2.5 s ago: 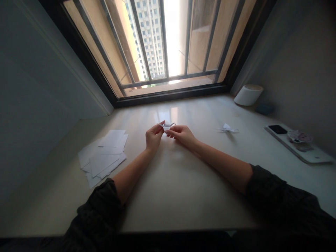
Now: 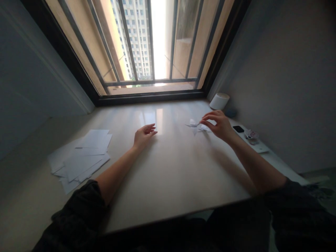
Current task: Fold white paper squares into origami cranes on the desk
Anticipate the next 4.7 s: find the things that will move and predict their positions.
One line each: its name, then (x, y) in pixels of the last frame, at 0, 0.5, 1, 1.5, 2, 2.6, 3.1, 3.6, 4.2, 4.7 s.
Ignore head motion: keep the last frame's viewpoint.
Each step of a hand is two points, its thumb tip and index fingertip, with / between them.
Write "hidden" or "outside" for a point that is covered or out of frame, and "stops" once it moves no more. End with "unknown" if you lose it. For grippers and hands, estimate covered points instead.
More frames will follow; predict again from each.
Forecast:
white origami crane: (195, 126) (208, 133) stops
white paper square with writing: (96, 141) (96, 141) (96, 141) (96, 141) (96, 141) (97, 142) (135, 125) (152, 133) (154, 129) (154, 131)
left hand: (158, 132)/(155, 125) (158, 132)/(157, 128) (158, 131)/(157, 129) (156, 130)/(157, 128) (149, 127)/(151, 125) (111, 143)/(99, 140) (125, 124)/(127, 125) (145, 135)/(142, 131) (149, 134)/(146, 123) (151, 133)/(147, 126)
right hand: (201, 122)/(201, 123) (215, 130)/(215, 130) (212, 127)/(213, 127) (214, 119)/(211, 118) (153, 129)/(152, 129) (153, 133)/(151, 132) (153, 131)/(154, 125) (160, 144)/(159, 129) (165, 129)/(161, 132) (163, 131)/(161, 127)

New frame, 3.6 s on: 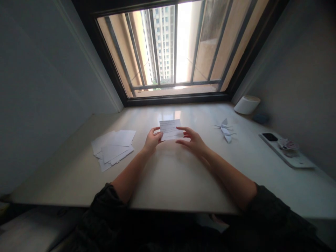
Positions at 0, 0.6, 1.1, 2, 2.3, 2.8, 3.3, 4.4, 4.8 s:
left hand: (164, 133)/(161, 128) (167, 131)/(165, 121) (170, 131)/(166, 124) (168, 132)/(166, 126) (169, 133)/(168, 128) (171, 134)/(170, 132) (172, 132)/(171, 132) (171, 132)/(170, 134) (173, 133)/(173, 132)
right hand: (177, 142)/(177, 128) (182, 128)/(179, 131) (181, 130)/(179, 127) (179, 132)/(177, 128) (180, 132)/(178, 128) (181, 130)/(180, 125) (176, 133)/(177, 138) stops

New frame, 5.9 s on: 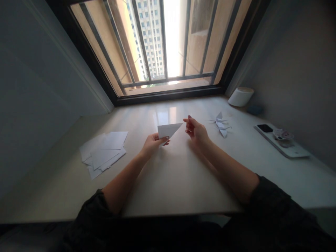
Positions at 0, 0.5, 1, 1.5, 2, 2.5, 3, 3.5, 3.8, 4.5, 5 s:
white paper square with writing: (167, 131) (167, 130) (167, 131) (169, 129) (163, 136) (154, 132) (155, 130) (159, 133) (159, 130) (164, 131) (167, 129)
left hand: (170, 138)/(169, 136) (167, 133)/(168, 132) (163, 130)/(165, 132) (165, 132)/(167, 133) (164, 131)/(165, 133) (154, 125)/(154, 126) (153, 125)/(152, 126) (159, 127)/(160, 126) (155, 124)/(160, 124) (155, 124)/(162, 124) (163, 130)/(166, 130)
right hand: (188, 116)/(184, 121) (171, 128)/(173, 136) (170, 132)/(172, 138) (172, 129)/(172, 138) (165, 138)/(171, 146) (167, 136)/(169, 142) (172, 129)/(173, 137) (169, 139)/(165, 134) (171, 134)/(168, 133) (172, 131)/(173, 135) (176, 127)/(176, 130)

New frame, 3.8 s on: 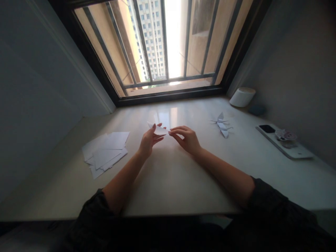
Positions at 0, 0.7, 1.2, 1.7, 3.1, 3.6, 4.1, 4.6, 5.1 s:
white paper square with writing: (160, 130) (165, 132) (167, 129) (172, 129) (165, 125) (164, 131) (166, 132) stops
left hand: (156, 125)/(161, 124) (156, 125)/(162, 124) (163, 130)/(166, 130) (166, 133)/(164, 123) (156, 128)/(155, 127) (161, 128)/(160, 124) (163, 131)/(161, 125) stops
right hand: (172, 135)/(169, 134) (173, 132)/(173, 135) (177, 128)/(177, 131) (177, 129)/(179, 121) (176, 128)/(175, 130) (174, 131)/(172, 127) (172, 134)/(171, 124) (173, 132)/(170, 126) (173, 132)/(170, 127)

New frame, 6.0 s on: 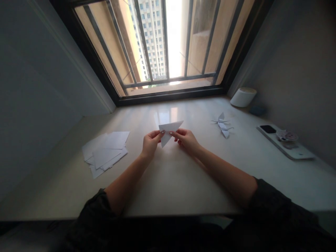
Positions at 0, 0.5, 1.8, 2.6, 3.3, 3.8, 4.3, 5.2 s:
left hand: (165, 131)/(165, 132) (166, 132)/(166, 134) (172, 137)/(172, 141) (167, 136)/(165, 139) (164, 131)/(164, 133) (155, 125)/(156, 126) (152, 126)/(154, 126) (153, 124)/(158, 126)
right hand: (171, 132)/(172, 136) (169, 134)/(173, 139) (181, 123)/(182, 130) (173, 134)/(174, 133) (170, 135)/(174, 137) (170, 135)/(172, 137) (170, 135)/(172, 137) (173, 131)/(174, 133)

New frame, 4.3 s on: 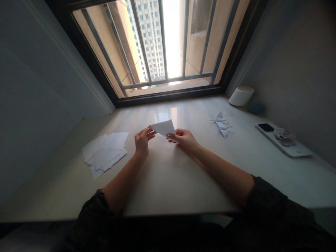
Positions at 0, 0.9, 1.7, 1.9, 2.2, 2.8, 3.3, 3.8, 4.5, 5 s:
left hand: (151, 127)/(153, 127) (151, 124)/(157, 126) (161, 129)/(163, 134) (161, 130)/(163, 135) (162, 130)/(164, 135) (161, 128)/(165, 131) (163, 132)/(165, 134) (159, 132)/(160, 130) (157, 133)/(159, 132) (159, 136)/(157, 136)
right hand: (168, 135)/(171, 137) (172, 131)/(173, 133) (176, 125)/(172, 132) (175, 125)/(172, 132) (175, 127)/(173, 133) (172, 131)/(173, 132) (178, 124)/(179, 128) (177, 128)/(176, 124) (173, 132)/(177, 130) (178, 125)/(179, 129)

